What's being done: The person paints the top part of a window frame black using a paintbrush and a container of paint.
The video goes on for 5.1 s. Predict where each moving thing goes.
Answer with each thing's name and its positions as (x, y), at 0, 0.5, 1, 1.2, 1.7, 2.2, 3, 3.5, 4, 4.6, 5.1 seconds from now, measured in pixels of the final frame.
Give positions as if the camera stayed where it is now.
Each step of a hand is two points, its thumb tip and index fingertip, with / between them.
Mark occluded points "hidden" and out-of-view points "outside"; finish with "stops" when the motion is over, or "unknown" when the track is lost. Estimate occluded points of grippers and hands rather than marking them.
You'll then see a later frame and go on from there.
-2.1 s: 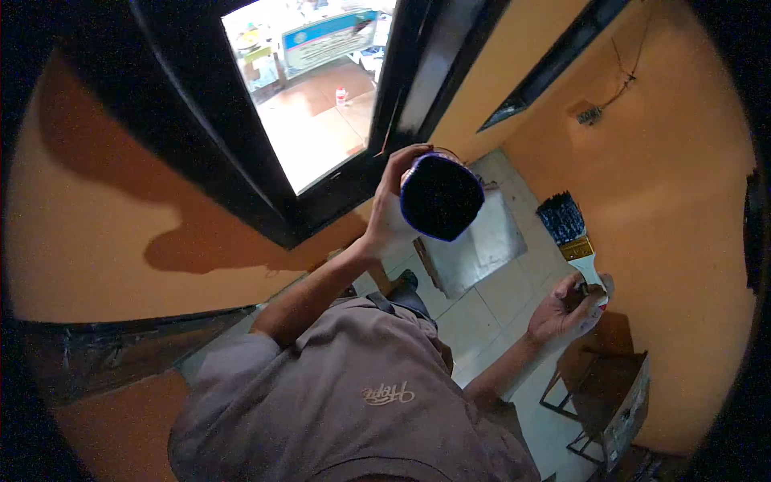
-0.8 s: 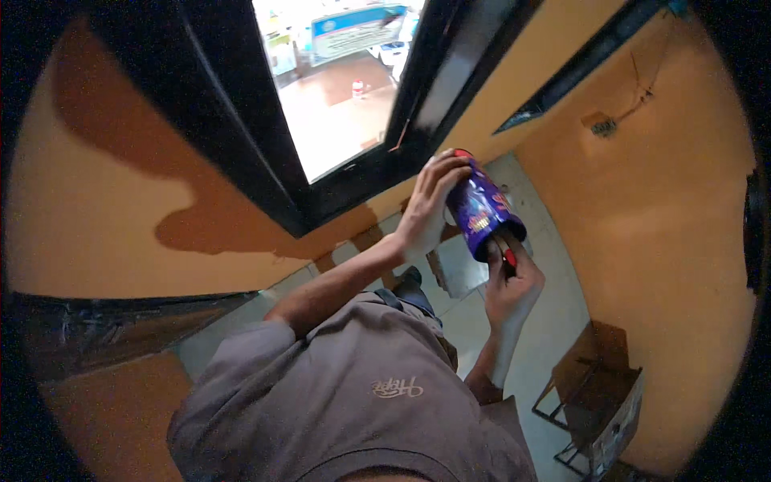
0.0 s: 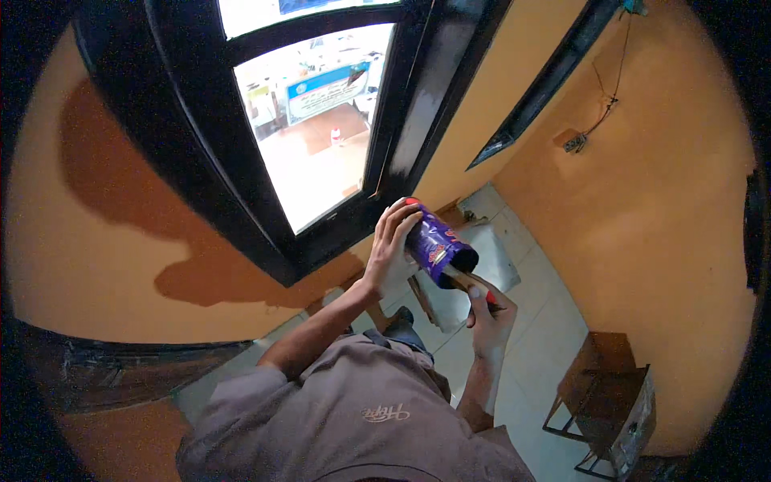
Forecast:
purple paint container: (434, 242) (433, 243) (425, 256) (423, 252) (414, 247) (396, 244) (394, 247) (390, 247) (390, 249) (400, 227) (414, 209)
paintbrush with red-tipped handle: (455, 275) (468, 264) (486, 275) (488, 270) (496, 213) (519, 136) outside outside outside hidden hidden
left hand: (424, 250)/(422, 211) (425, 255)/(412, 212) (429, 274)/(412, 228) (427, 270)/(411, 226) (419, 266)/(401, 226) (407, 263)/(382, 222) (402, 268)/(379, 226) (403, 266)/(379, 226) (402, 267)/(381, 231) (413, 246)/(389, 211) (427, 229)/(401, 193)
right hand: (473, 283)/(469, 275) (513, 284)/(504, 276) (519, 291)/(505, 280) (523, 288)/(510, 276) (524, 232)/(517, 222) (563, 137)/(541, 138) outside unknown

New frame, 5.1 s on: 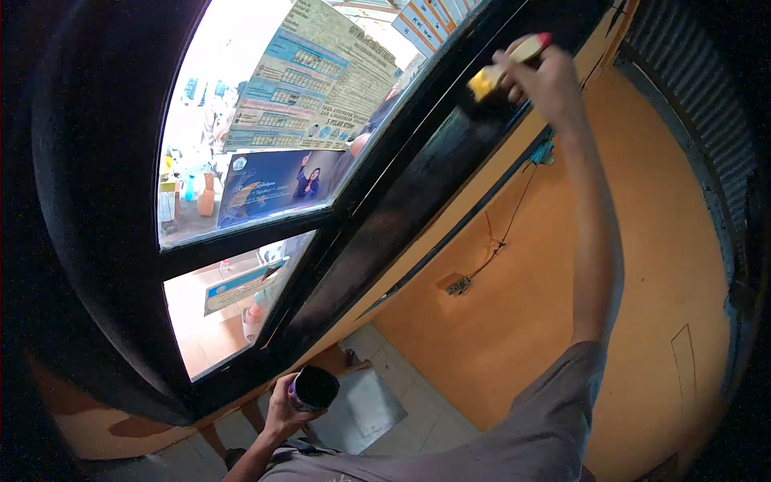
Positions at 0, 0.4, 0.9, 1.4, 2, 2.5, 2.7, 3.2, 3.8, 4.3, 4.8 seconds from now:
purple paint container: (311, 389) (313, 390) (310, 394) (313, 395) (324, 397) (329, 399) (326, 398) (328, 397) (334, 403) stops
paintbrush with red-tipped handle: (499, 72) (533, 38) (529, 35) (596, 1) (558, 65) (560, 52) (523, 83) (506, 102) (542, 78) (588, 52) (582, 39)
left hand: (324, 407)/(298, 373) (325, 409)/(301, 372) (324, 414)/(300, 376) (325, 415)/(302, 377) (334, 416)/(312, 379) (337, 419)/(318, 381) (337, 419)/(314, 380) (335, 420)/(316, 382) (340, 424)/(323, 387) stops
right hand: (498, 50)/(506, 59) (527, 19)/(537, 29) (531, 20)/(541, 35) outside/(601, 1) (561, 50)/(563, 58) (559, 41)/(563, 45) (528, 73)/(532, 73) (496, 112)/(502, 98) (541, 61)/(543, 66) (583, 37)/(585, 43) (586, 27)/(586, 27)

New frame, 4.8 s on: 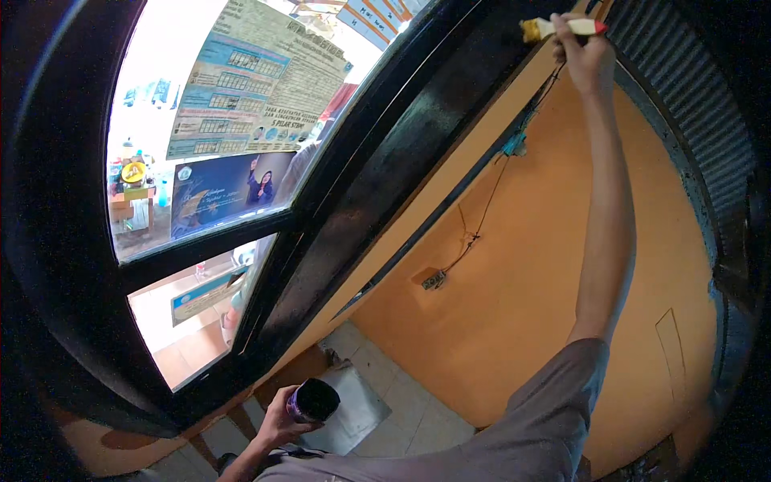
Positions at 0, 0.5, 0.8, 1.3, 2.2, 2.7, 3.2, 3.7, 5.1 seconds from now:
paintbrush with red-tipped handle: (549, 28) outside (501, 24) outside outside outside (546, 31) (567, 27) (530, 39)
right hand: (553, 15)/(554, 16) outside (491, 21)/(499, 18) outside outside (560, 1)/outside (541, 37)/(542, 24) (557, 30)/(563, 17) (526, 43)/(531, 30)

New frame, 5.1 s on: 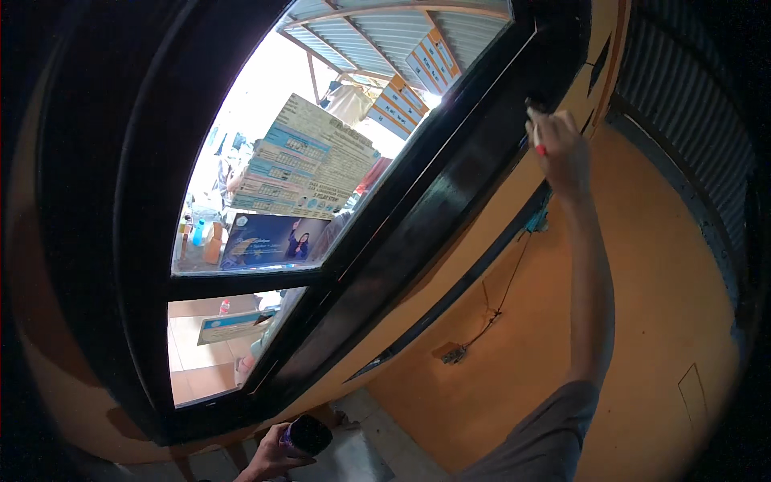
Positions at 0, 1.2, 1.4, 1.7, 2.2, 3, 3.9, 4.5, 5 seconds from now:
purple paint container: (305, 437) (244, 470) outside outside outside hidden hidden outside hidden
paintbrush with red-tipped handle: (532, 118) (365, 441) outside outside (389, 475) (236, 456) (175, 447) (192, 435) (190, 448)
left hand: (308, 460)/(295, 425) outside/(236, 452) outside/(221, 476) outside/(218, 480) outside outside unknown
right hand: (529, 122)/(533, 109) (380, 444)/(374, 446) outside outside (398, 473)/(393, 477) (243, 449)/(235, 451) (170, 441)/(167, 438) (187, 429)/(185, 426) (188, 445)/(190, 449)

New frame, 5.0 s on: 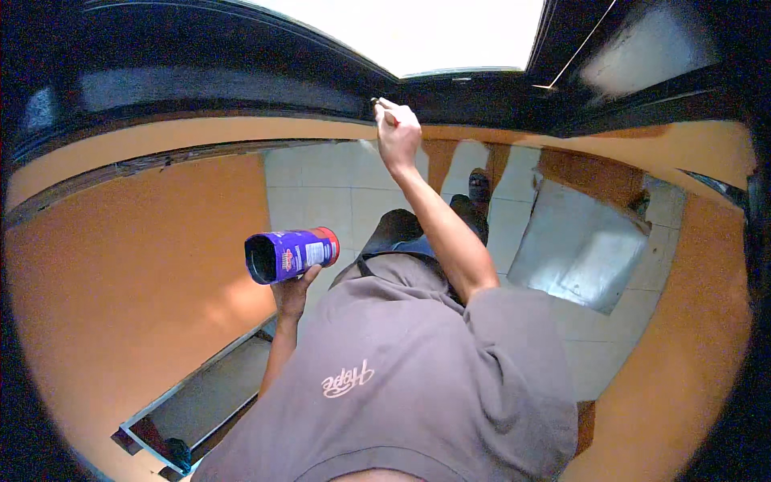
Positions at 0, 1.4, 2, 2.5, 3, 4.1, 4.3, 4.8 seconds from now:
purple paint container: (292, 254) (293, 260) (297, 256) (305, 249) (307, 248) (287, 255) (295, 246) (305, 241)
paintbrush with red-tipped handle: (382, 108) (344, 109) (250, 97) (204, 88) (260, 54) (160, 37) (135, 37) (95, 35)
left hand: (318, 265)/(289, 241) (318, 269)/(290, 249) (324, 266)/(294, 244) (334, 260)/(301, 238) (336, 258)/(303, 235) (313, 266)/(289, 237) (323, 258)/(294, 232) (316, 253)/(304, 215)
right hand: (381, 105)/(382, 111) (338, 105)/(339, 103) (252, 88)/(249, 76) (200, 82)/(189, 66) (244, 49)/(248, 40) unknown

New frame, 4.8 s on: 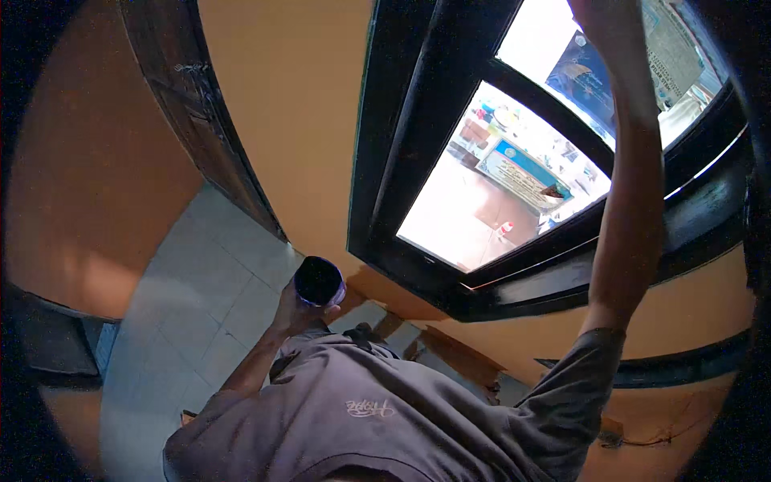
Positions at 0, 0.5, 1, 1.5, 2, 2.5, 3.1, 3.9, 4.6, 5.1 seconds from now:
purple paint container: (319, 284) (322, 292) (332, 296) (326, 300) (322, 298) (324, 301) (321, 296) (376, 266) (404, 273) (392, 271)
paintbrush with red-tipped handle: (458, 102) (469, 72) outside outside (496, 6) outside hidden (461, 267) (443, 272) (418, 267)
left hand: (333, 298)/(324, 267) (344, 315)/(320, 277) (353, 315)/(331, 280) (347, 319)/(321, 284) (343, 317)/(317, 285) (345, 317)/(322, 288) (343, 313)/(319, 283) (389, 295)/(375, 247) (417, 296)/(400, 253) (408, 297)/(397, 260)
right hand: outside (468, 80)/(466, 63) unknown

